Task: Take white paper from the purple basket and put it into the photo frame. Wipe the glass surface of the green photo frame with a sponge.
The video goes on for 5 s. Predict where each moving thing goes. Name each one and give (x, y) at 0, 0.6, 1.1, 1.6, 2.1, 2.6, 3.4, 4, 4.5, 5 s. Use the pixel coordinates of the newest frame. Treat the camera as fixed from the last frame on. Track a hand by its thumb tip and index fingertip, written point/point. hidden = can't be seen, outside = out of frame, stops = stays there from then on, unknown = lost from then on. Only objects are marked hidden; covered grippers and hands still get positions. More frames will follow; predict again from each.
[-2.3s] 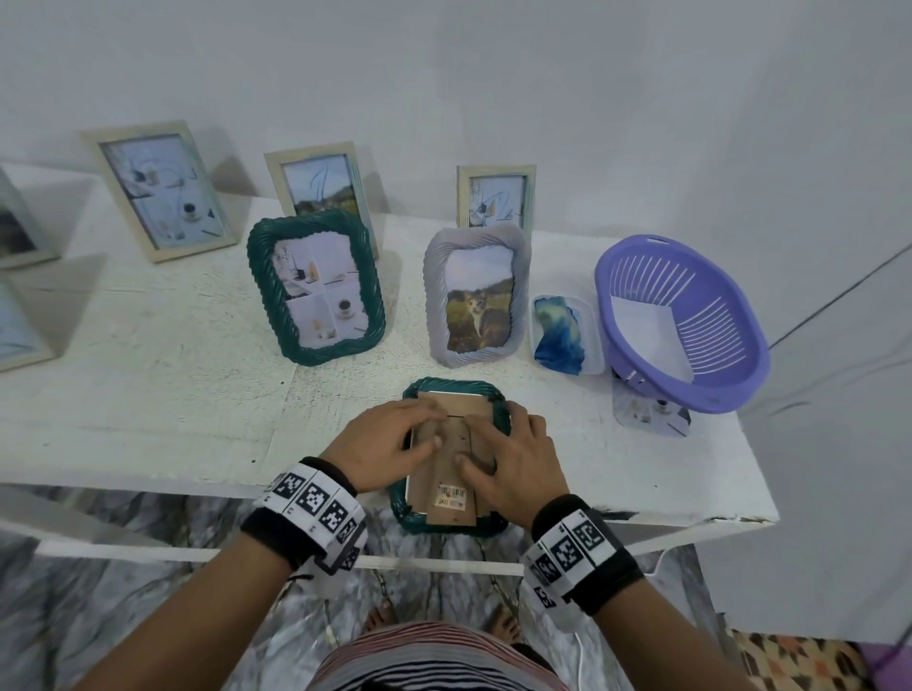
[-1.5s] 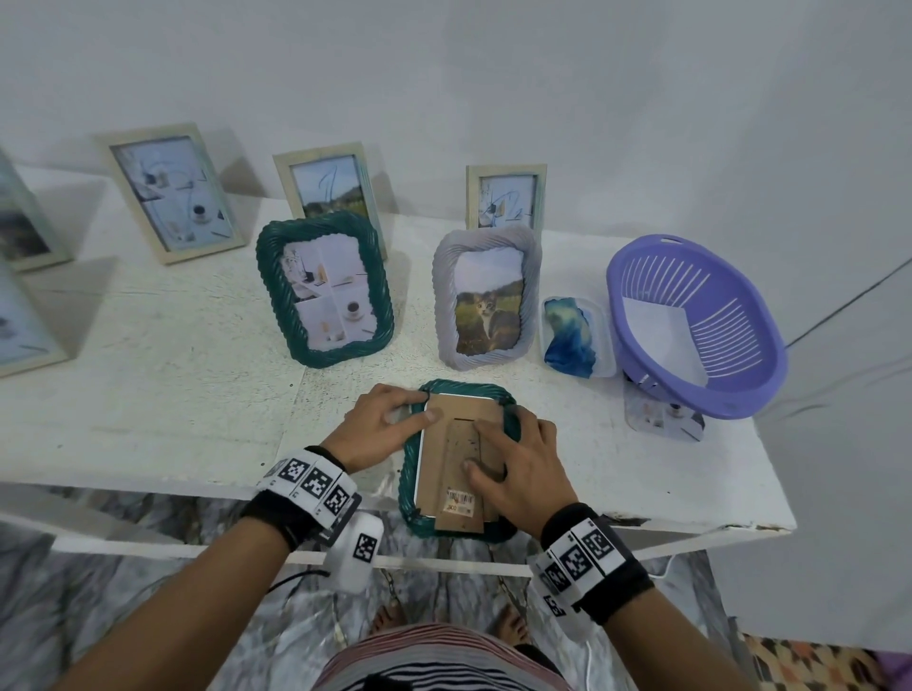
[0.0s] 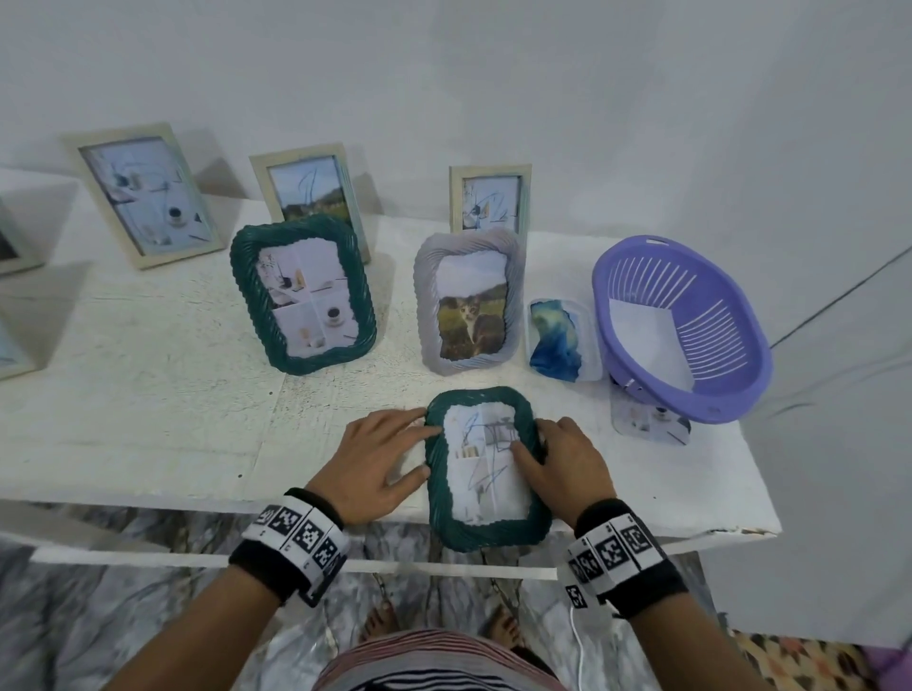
blue-green sponge: (554, 339) (546, 313) (537, 344) (478, 406) (469, 418) (477, 422) (490, 485) (503, 467) (492, 499) (489, 493)
right hand: (515, 441)/(529, 436) (540, 336)/(553, 315) (548, 370)/(542, 345) (488, 432)/(482, 415) (486, 428)/(469, 411) (498, 445)/(473, 422) (515, 508)/(484, 485) (525, 489)/(505, 462) (522, 520)/(488, 501) (513, 506)/(481, 489)

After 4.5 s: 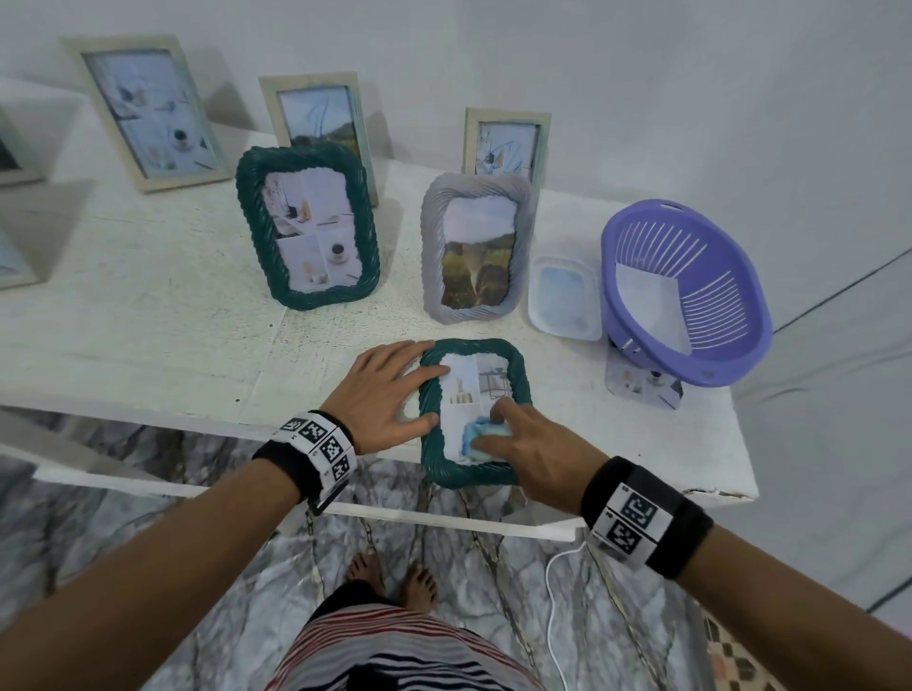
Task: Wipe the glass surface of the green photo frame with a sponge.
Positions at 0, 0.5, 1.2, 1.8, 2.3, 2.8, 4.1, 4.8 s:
green woven photo frame: (475, 412) (475, 412) (477, 412) (478, 413) (477, 412) (476, 408) (461, 369) (409, 361)
blue-green sponge: (482, 439) (479, 433) (486, 384) (495, 387) (549, 278) (564, 305) stops
left hand: (433, 415)/(443, 367) (433, 413)/(443, 367) (434, 413)/(444, 367) (433, 413)/(444, 365) (432, 412)/(438, 358) (429, 395)/(428, 355) (476, 342)/(457, 328) (290, 298)/(347, 309)
right hand: (509, 464)/(477, 444) (501, 449)/(471, 432) (502, 403)/(486, 390) (512, 393)/(496, 385) (554, 309)/(568, 275) (525, 387)/(532, 351) (497, 374)/(498, 357) (476, 305)/(442, 317)

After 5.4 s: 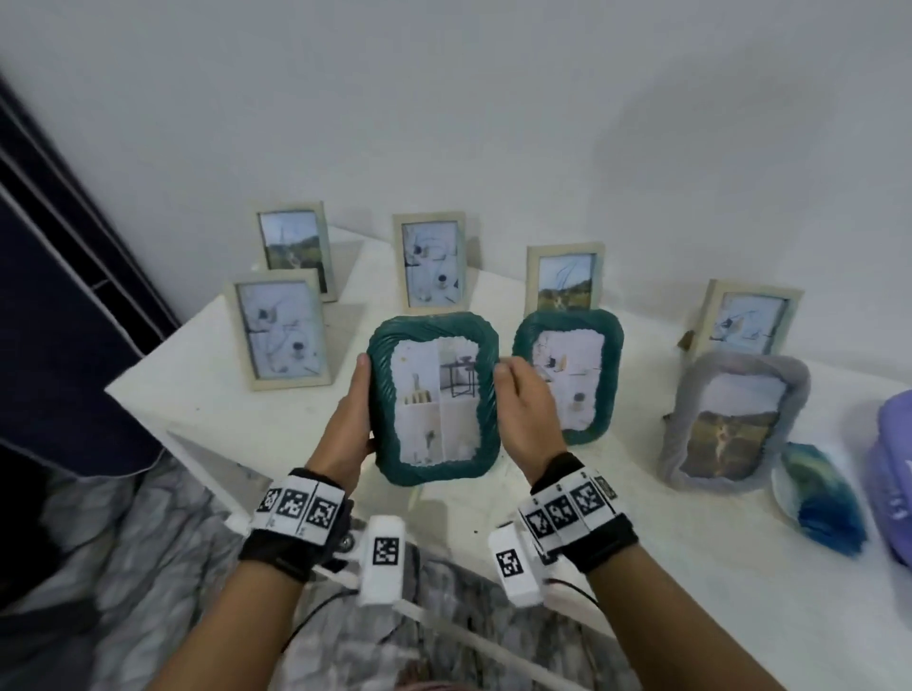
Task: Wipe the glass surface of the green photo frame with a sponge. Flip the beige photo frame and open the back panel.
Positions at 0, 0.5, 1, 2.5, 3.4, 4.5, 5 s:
green woven photo frame: (435, 399) (417, 350) stops
beige photo frame: (279, 329) (279, 329) (279, 329) (487, 452) (749, 593) (723, 601) (723, 600)
printed collage photo: (279, 329) (279, 329) (279, 329) (489, 456) hidden hidden hidden
left hand: (363, 351)/(402, 361) (361, 307)/(396, 319) (349, 351)/(372, 358) (433, 429)/(444, 401) (833, 639)/(729, 518) (697, 590)/(685, 566) (691, 584)/(679, 564)
right hand: (500, 364)/(486, 379) (455, 343)/(448, 312) (432, 327)/(455, 277) (548, 438)/(535, 433) (817, 558)/(757, 539) (796, 621)/(779, 603) (784, 629)/(785, 621)

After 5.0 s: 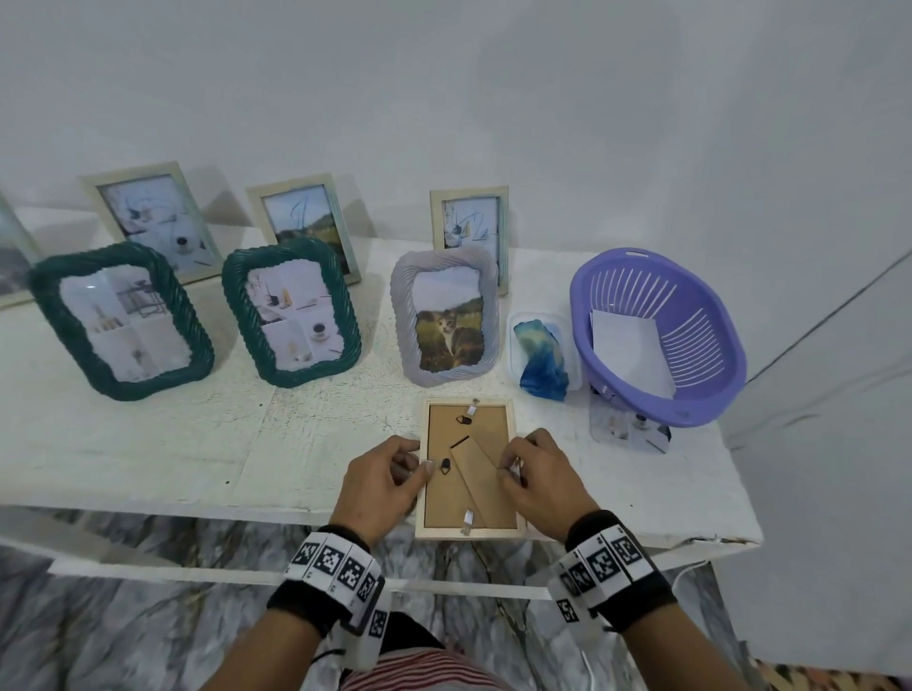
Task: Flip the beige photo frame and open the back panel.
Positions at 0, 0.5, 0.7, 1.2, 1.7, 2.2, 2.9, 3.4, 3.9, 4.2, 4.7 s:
beige photo frame: (469, 467) (469, 468) (468, 468) (468, 469) (468, 468) (469, 467) (467, 466) (465, 468) (458, 472) (461, 470) (448, 468)
brown back panel of beige frame: (469, 467) (469, 468) (468, 468) (468, 469) (468, 468) (468, 468) (468, 466) (465, 468) (464, 465) (538, 466) (534, 479)
left hand: (430, 463)/(421, 450) (433, 465)/(419, 454) (436, 457)/(419, 454) (437, 450)/(416, 454) (434, 461)/(419, 454) (431, 461)/(419, 456) (430, 460)/(418, 452) (429, 456)/(420, 430) (416, 459)/(423, 433) (414, 461)/(421, 435) (399, 459)/(405, 434)
right hand: (501, 473)/(504, 467) (515, 472)/(505, 436) (513, 473)/(505, 431) (504, 448)/(502, 420) (471, 408)/(495, 396) (493, 397)/(500, 402) (460, 542)/(474, 536) (463, 520)/(469, 502) (458, 489)/(488, 466) (535, 483)/(564, 461) (532, 495)/(558, 477)

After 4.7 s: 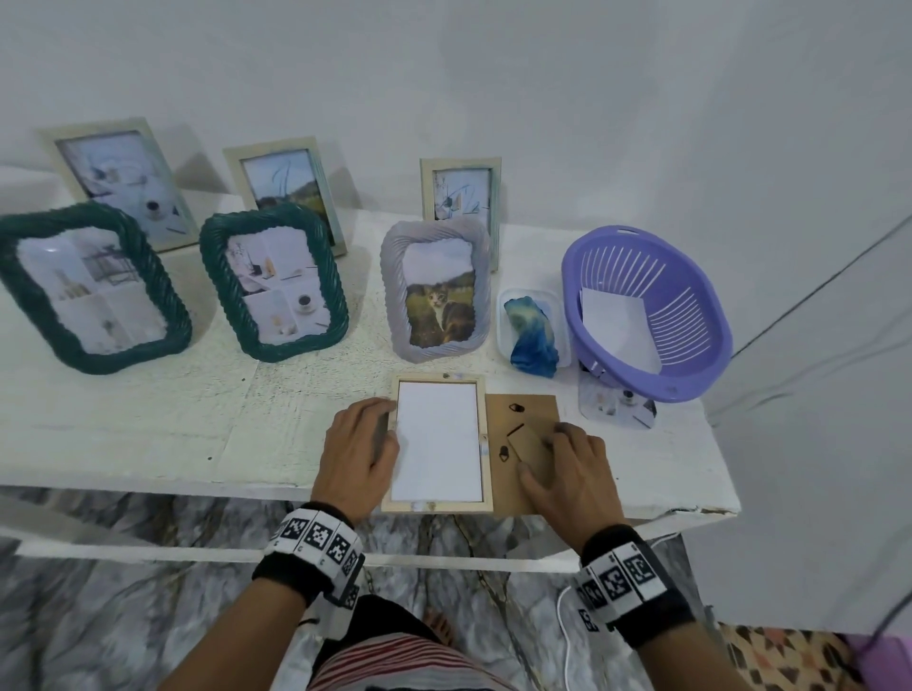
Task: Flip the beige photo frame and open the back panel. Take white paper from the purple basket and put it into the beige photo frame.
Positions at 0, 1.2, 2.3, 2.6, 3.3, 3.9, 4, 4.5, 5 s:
brown back panel of beige frame: (524, 453) (536, 429) stops
printed collage photo: (437, 442) (429, 435) (437, 398) (490, 401) (625, 393) (614, 406) stops
purple plastic basket: (646, 313) (646, 313) (646, 313) (646, 313) (661, 293) (650, 313) stops
left hand: (389, 434)/(395, 410) (388, 434)/(397, 405) (419, 404)/(446, 396) (461, 398)/(479, 394) (591, 374)/(576, 368) (586, 376)/(583, 389) (584, 377)/(586, 391) (581, 329)/(578, 332) (582, 330)/(577, 330)
right hand: (522, 469)/(548, 451) (403, 477)/(445, 384) (465, 407)/(466, 371) (616, 403)/(634, 356) (670, 352)/(672, 329) (640, 396)/(641, 374) (639, 400)/(637, 377) (639, 281)/(634, 264) (595, 316)/(596, 287)

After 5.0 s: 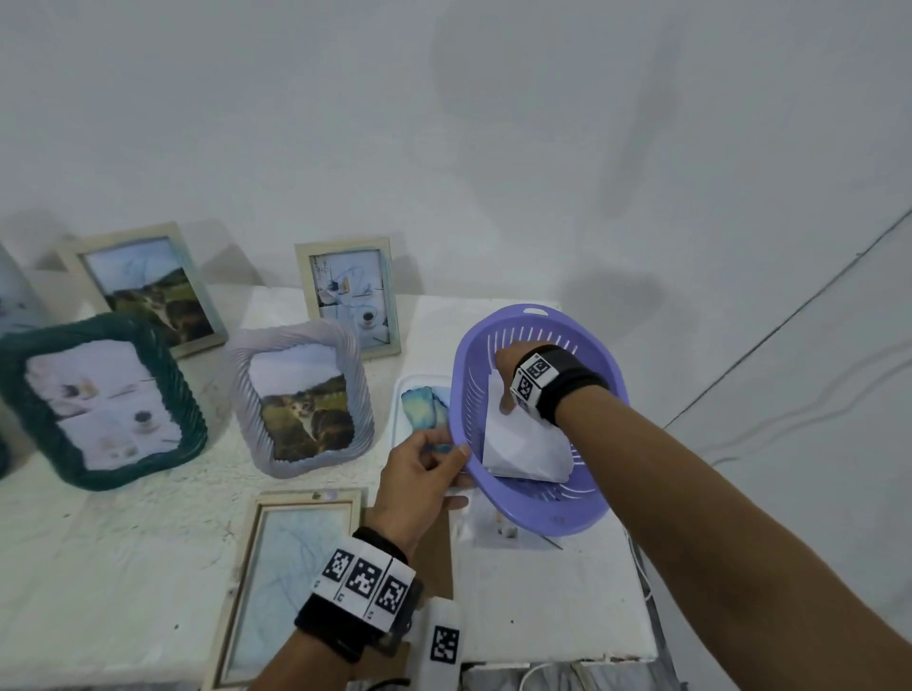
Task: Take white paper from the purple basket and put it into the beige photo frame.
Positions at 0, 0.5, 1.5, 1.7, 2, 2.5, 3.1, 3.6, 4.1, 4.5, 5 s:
brown back panel of beige frame: (430, 563) (430, 563) (430, 563) (430, 563) (430, 563) (391, 587) (387, 595) (277, 597) (288, 592) stops
white paper sheet: (524, 432) (523, 408) (295, 595) (294, 592) (281, 594) (286, 593) (286, 593) hidden hidden hidden hidden
left hand: (463, 443)/(462, 440) (445, 434)/(441, 425) (211, 560)/(220, 537) (212, 593)/(237, 553) (217, 599)/(238, 555) (214, 601)/(235, 551) (219, 610)/(238, 555) (220, 609)/(237, 556) (223, 607)/(239, 554) (222, 608)/(238, 554) (219, 611)/(235, 574)
right hand: (504, 403)/(507, 369) (527, 336)/(505, 326) (334, 577)/(330, 560) (328, 584)/(340, 569) (303, 583)/(342, 558) (377, 590)/(413, 566) (379, 607)/(420, 596) (269, 620)/(309, 607) (333, 582)/(333, 562) (344, 594)/(342, 580) (334, 583)/(351, 578)

